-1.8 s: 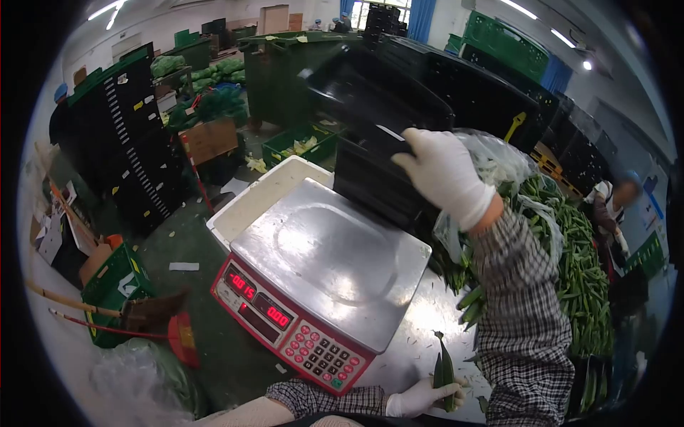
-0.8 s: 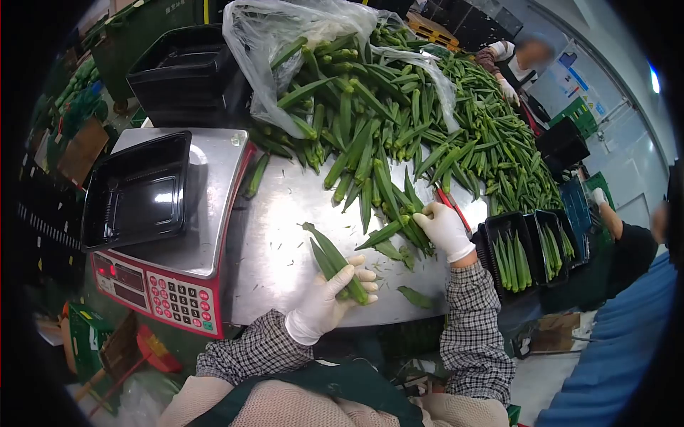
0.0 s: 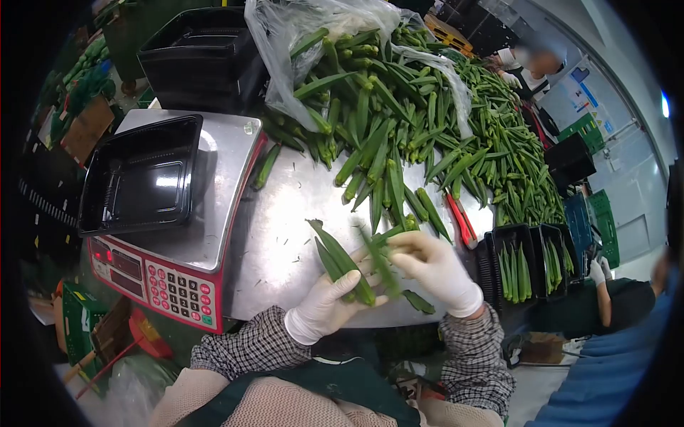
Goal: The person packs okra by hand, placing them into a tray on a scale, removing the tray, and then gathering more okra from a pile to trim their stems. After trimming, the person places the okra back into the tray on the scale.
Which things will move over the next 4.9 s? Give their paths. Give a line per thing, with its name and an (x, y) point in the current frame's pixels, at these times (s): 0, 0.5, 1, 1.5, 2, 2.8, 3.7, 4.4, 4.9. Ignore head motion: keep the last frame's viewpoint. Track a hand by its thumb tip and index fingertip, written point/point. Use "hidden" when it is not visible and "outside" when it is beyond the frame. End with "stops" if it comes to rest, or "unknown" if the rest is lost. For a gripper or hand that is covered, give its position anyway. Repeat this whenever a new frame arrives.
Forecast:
bunch of okra: (343, 265) (354, 269) (349, 268) (346, 270) (349, 266) (351, 270) (354, 273) (353, 267) (165, 134)
left hand: (358, 269)/(373, 254) (353, 268)/(370, 261) (343, 267)/(366, 256) (347, 270)/(361, 261) (352, 273)/(364, 257) (342, 283)/(369, 256) (339, 284)/(372, 256) (340, 288)/(373, 265) (95, 205)/(135, 143)
right hand: (397, 257)/(393, 243) (428, 233)/(422, 216) (406, 179)/(412, 168) (381, 269)/(377, 257) (381, 280)/(381, 258) (490, 210)/(482, 214) (412, 201)/(417, 200) (380, 278)/(376, 252) (144, 209)/(144, 114)

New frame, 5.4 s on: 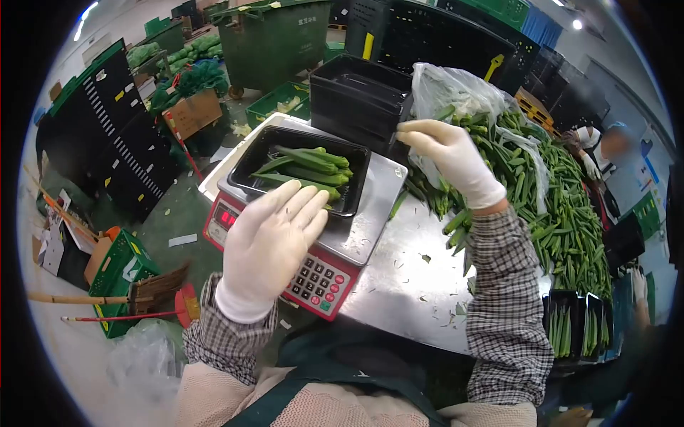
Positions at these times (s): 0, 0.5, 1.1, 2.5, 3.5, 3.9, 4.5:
left hand: (270, 198)/(310, 180) (442, 301)/(453, 300) (432, 275)/(447, 281) (449, 285)/(452, 280) stops
right hand: (412, 136)/(403, 130) (471, 215)/(469, 211) (461, 282)/(451, 263) (481, 265)/(480, 263) (479, 264)/(474, 264) (504, 248)/(502, 242) (499, 285)/(501, 279)

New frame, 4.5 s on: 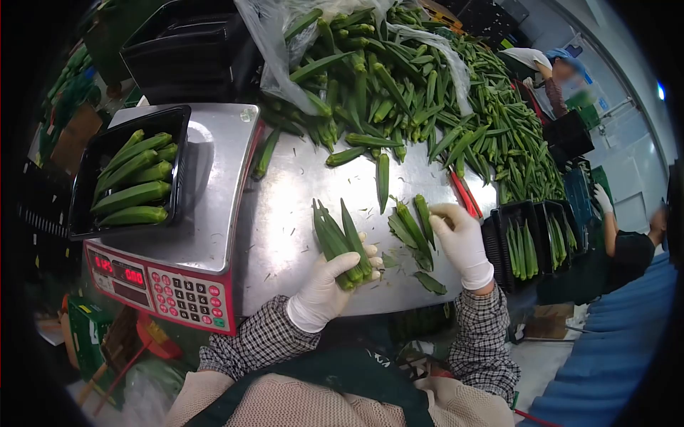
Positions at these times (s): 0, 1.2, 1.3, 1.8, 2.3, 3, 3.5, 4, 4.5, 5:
bunch of okra: (341, 246) (349, 250) (348, 247) (348, 246) (350, 251) (123, 175) (128, 187) stops
bunch of okra: hidden hidden hidden hidden hidden hidden (115, 131) (134, 76) (333, 251) (338, 259)
left hand: (354, 255)/(362, 238) (360, 261)/(371, 240) (360, 260)/(371, 240) (356, 258)/(373, 233) (370, 289)/(367, 243) (327, 302)/(333, 269) (336, 292)/(347, 272) (329, 285)/(342, 269) (319, 241)/(356, 238) (344, 262)/(364, 250)
right hand: (431, 222)/(433, 212) (429, 207)/(435, 195) (424, 203)/(428, 191) (392, 266)/(399, 248) (346, 299)/(368, 234) (128, 207)/(99, 164) (127, 144)/(122, 125) (141, 109)/(144, 81) (359, 268)/(344, 239) (173, 142)/(169, 128)

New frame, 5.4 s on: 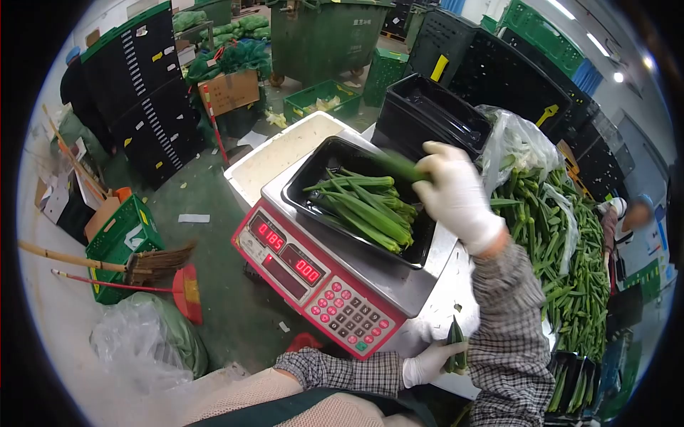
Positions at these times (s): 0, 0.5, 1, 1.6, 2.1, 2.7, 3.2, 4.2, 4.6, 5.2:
black plastic tray: (360, 201) (360, 201) (367, 198) (592, 366) (582, 385) (582, 385) hidden hidden hidden hidden
black plastic tray: hidden hidden hidden hidden hidden hidden hidden (444, 102) (372, 214) (379, 232)
black tray filled with okra: (555, 384) (555, 384) (555, 384) (555, 384) (555, 384) (564, 387) (578, 393) hidden hidden (581, 382)
bunch of okra: (369, 211) (369, 211) (372, 207) (591, 369) (580, 387) (580, 387) hidden hidden hidden hidden
bunch of okra: (456, 344) (457, 340) (457, 345) (458, 351) (463, 353) (464, 351) (462, 348) (456, 353) (459, 368) (468, 336)
left hand: (465, 347)/(471, 344) (468, 337)/(474, 343) (464, 353)/(472, 350) (462, 351)/(468, 351) (466, 350)/(472, 352) (466, 347)/(471, 351) (461, 347)/(471, 351) (466, 353)/(472, 360) (464, 353)/(471, 355) (478, 333)/(482, 338)
right hand: (424, 182)/(425, 170) (479, 346)/(483, 336) (428, 230)/(419, 241) (587, 395)/(583, 394) (586, 407)/(582, 408) (535, 374)/(548, 367) (567, 380)/(563, 380) (459, 143)/(466, 134) (401, 282)/(404, 271) (519, 245)/(520, 247)

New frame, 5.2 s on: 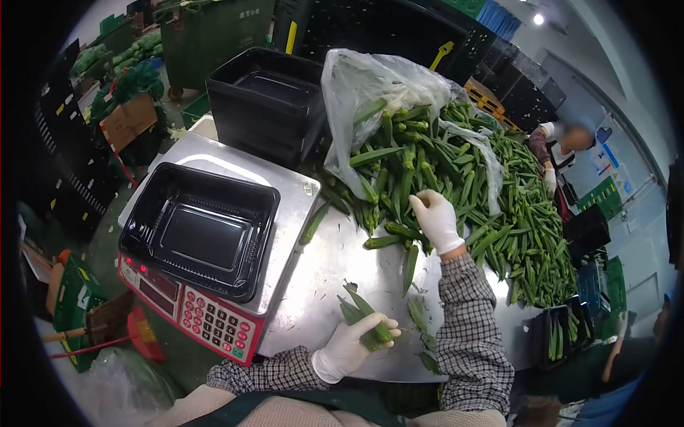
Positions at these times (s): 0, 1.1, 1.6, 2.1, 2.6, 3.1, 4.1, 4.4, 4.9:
left hand: (376, 315)/(387, 319) (369, 311)/(391, 311) (379, 326)/(393, 316) (376, 325)/(389, 315) (379, 326)/(391, 316) (375, 321)/(396, 319) (376, 324)/(391, 327) (383, 334)/(396, 328) (379, 324)/(389, 315)
right hand: (413, 198)/(419, 199) (433, 245)/(426, 229) (398, 206)/(400, 194) (446, 240)/(446, 221) (451, 226)/(451, 220) (429, 291)/(421, 283) (470, 273)/(476, 267) (493, 388)/(496, 377) (417, 312)/(409, 306)

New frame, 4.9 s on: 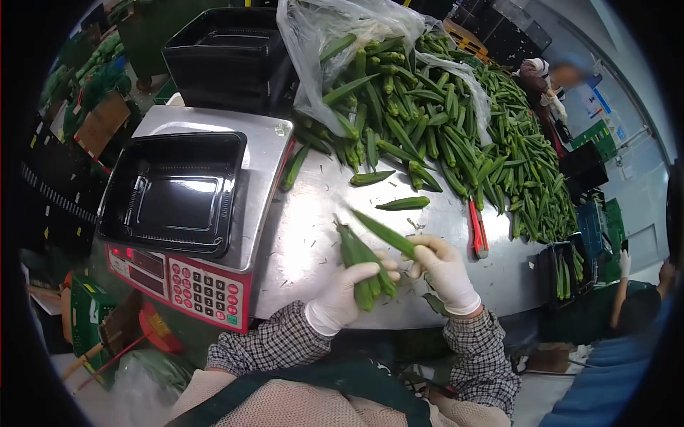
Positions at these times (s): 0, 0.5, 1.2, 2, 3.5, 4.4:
bunch of okra: (363, 267) (356, 256) (371, 268) (367, 260) (372, 262) (335, 266)
left hand: (374, 266)/(386, 255) (370, 261)/(378, 251) (375, 270)/(401, 259) (369, 259)/(392, 254) (361, 262)/(387, 249) (336, 290)/(352, 237)
right hand: (415, 249)/(406, 243) (396, 288)/(393, 272) (419, 264)/(405, 242) (474, 205)/(451, 203) (403, 269)/(416, 234) (338, 324)/(369, 223)

